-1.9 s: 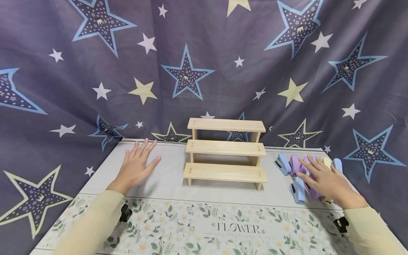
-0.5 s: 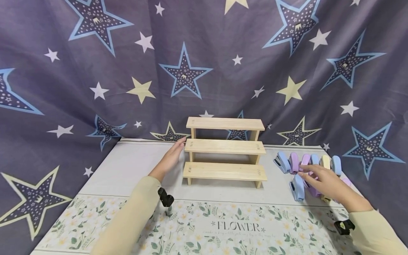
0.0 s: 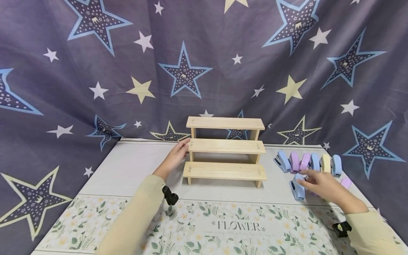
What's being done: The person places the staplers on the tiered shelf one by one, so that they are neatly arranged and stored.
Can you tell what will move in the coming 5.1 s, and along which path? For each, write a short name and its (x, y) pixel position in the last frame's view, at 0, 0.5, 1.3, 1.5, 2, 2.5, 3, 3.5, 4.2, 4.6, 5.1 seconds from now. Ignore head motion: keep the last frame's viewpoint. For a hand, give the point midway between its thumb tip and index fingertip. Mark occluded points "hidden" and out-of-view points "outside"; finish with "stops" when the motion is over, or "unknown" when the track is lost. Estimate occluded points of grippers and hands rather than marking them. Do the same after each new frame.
light blue stapler: (298, 188) (298, 186) (297, 185) (297, 179) (287, 162) (260, 149) (233, 137) (213, 123) (207, 114) stops
right hand: (293, 177) (295, 189) (294, 187) (293, 182) (282, 165) (258, 151) (229, 139) (211, 126) (203, 117) stops

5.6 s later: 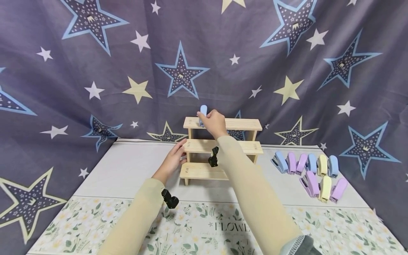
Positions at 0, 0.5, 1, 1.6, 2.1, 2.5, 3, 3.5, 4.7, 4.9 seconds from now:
light blue stapler: (280, 161) (280, 161) (280, 161) (280, 161) (280, 161) (280, 161) (280, 161) (281, 163) (284, 159) (285, 154)
right hand: (199, 116) (199, 115) (202, 115) (219, 121) (250, 132) (270, 144) (277, 154) (277, 159) (279, 158) (280, 153)

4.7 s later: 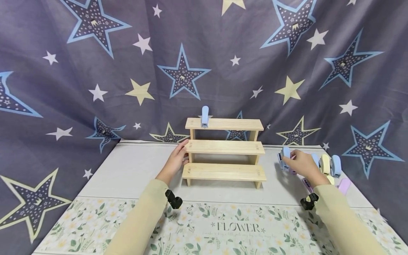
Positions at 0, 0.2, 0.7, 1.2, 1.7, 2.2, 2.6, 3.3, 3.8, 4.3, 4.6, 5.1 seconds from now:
light blue stapler: (284, 158) (285, 152) (281, 140) (263, 135) (244, 129) (233, 120) (226, 116) stops
right hand: (281, 158) (282, 153) (277, 141) (261, 136) (242, 131) (230, 121) (222, 118) (220, 119) (220, 119) (222, 117) (230, 120) (262, 138)

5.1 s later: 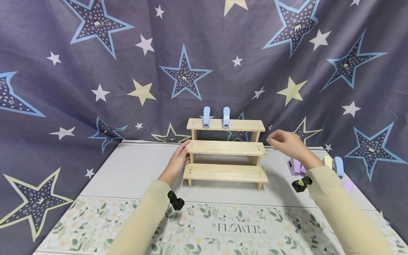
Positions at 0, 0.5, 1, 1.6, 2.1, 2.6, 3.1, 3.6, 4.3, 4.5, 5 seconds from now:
purple stapler: (316, 185) (316, 185) (316, 185) (314, 185) (313, 185) (308, 175) (293, 154) (268, 136) (249, 119) (245, 119) (244, 118)
right hand: (263, 139) (299, 161) (312, 176) (309, 184) (309, 184) (305, 175) (289, 152) (265, 137) (245, 119) (242, 119) (239, 119)

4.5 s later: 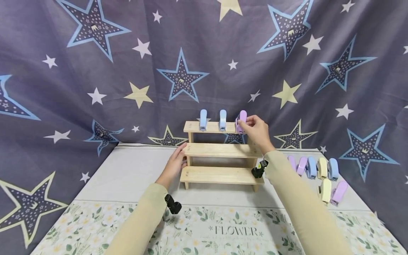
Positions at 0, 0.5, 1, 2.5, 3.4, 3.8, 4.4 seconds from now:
purple stapler: (292, 162) (292, 162) (292, 162) (292, 162) (292, 162) (287, 165) (284, 166)
right hand: (239, 121) (236, 121) (237, 120) (257, 127) (287, 155) (284, 166) (282, 170)

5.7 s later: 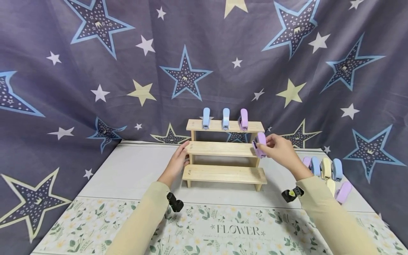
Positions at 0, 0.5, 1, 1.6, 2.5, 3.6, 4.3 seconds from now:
purple stapler: (259, 145) (225, 142) (206, 141) (197, 141) stops
right hand: (257, 144) (222, 143) (202, 142) (193, 140) (195, 139) (259, 151) (315, 167)

